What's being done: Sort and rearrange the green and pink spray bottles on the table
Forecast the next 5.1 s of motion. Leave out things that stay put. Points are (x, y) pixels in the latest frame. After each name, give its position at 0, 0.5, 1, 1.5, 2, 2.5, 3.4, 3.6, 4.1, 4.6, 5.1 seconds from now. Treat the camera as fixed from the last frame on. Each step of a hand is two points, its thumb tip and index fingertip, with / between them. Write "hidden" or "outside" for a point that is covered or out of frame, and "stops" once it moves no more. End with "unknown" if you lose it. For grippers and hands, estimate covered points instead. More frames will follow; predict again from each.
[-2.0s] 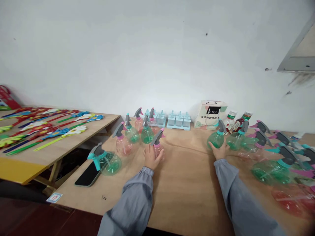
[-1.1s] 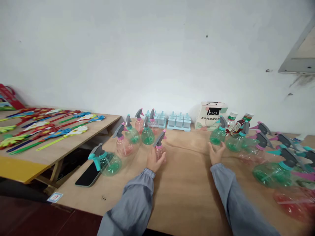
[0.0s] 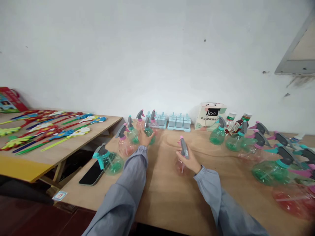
pink spray bottle: (183, 161) (193, 168) (192, 170) (191, 171) (190, 170) (189, 169) (193, 162) (204, 158) (229, 154) (232, 153) (231, 144)
green spray bottle: (149, 134) (160, 148) (161, 150) stops
left hand: (153, 133)/(144, 125) (165, 150)/(156, 142) (166, 156)/(158, 144) stops
right hand: (177, 152)/(178, 141) (188, 147)/(180, 145) (186, 150)/(180, 147) (186, 151)/(178, 146) (185, 151)/(179, 146) (185, 151)/(180, 148) (191, 145)/(190, 144) (204, 142)/(206, 142) (230, 142)/(233, 140) (222, 156)/(239, 150) (220, 148)/(237, 143)

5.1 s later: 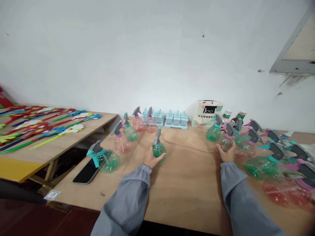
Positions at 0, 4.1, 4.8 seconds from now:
green spray bottle: (158, 148) (185, 174) (183, 172)
pink spray bottle: (151, 123) (156, 152) (156, 152)
left hand: (164, 153)/(156, 141) (161, 157)/(156, 149) (161, 157)/(156, 148)
right hand: (216, 144)/(232, 140) (182, 155)/(174, 151) (183, 153)/(177, 148)

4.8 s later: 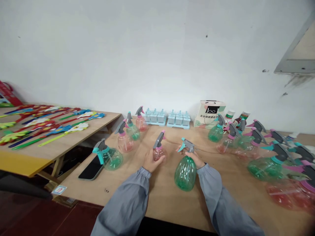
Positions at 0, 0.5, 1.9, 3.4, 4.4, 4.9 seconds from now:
green spray bottle: (186, 170) (199, 162) (239, 157) stops
pink spray bottle: (158, 151) hidden (162, 151) (189, 159) (186, 164) (187, 164)
green spray bottle: (111, 157) (111, 157) (111, 157) (150, 151) (158, 148) (158, 148)
right hand: (185, 152)/(179, 148) (205, 147)/(201, 146) (231, 159)/(240, 153) (187, 143)/(182, 140) (182, 149)/(179, 145) (184, 148)/(179, 144)

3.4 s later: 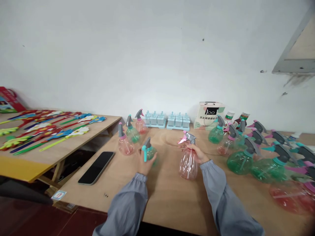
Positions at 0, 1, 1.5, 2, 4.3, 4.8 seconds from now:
pink spray bottle: (188, 161) (186, 167) (186, 166) (184, 167) (260, 181) (260, 181)
green spray bottle: (149, 154) (158, 151) (158, 151) (158, 151) (168, 159) (170, 160)
left hand: (155, 152)/(147, 145) (163, 154)/(157, 145) (163, 154)/(157, 144) (163, 155)/(157, 145) (167, 158)/(166, 148) (172, 163)/(169, 151)
right hand: (186, 145)/(181, 143) (181, 152)/(178, 148) (183, 150)/(178, 146) (182, 151)/(178, 147) (199, 161)/(203, 152) (166, 158)/(169, 141)

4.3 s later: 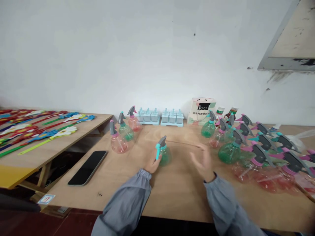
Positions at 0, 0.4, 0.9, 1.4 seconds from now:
green spray bottle: (163, 154) (165, 155) (168, 160) (171, 160)
left hand: (162, 154)/(161, 144) (166, 158)/(164, 146) (168, 165)/(168, 150) (148, 147)/(144, 143)
right hand: (192, 154)/(196, 146) (161, 154)/(164, 137) (168, 157)/(165, 144) (166, 149)/(160, 144)

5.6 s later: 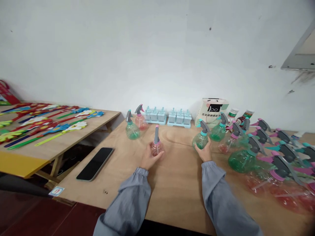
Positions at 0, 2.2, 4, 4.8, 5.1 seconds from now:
green spray bottle: (201, 139) (204, 129) stops
pink spray bottle: (157, 147) (184, 161) hidden (183, 162) (188, 153)
green spray bottle: (132, 129) (143, 135) (157, 153) stops
left hand: (162, 153)/(155, 143) (147, 135)/(140, 130) (159, 156)/(156, 145) stops
right hand: (194, 143)/(208, 136) (182, 140)/(173, 140) unknown

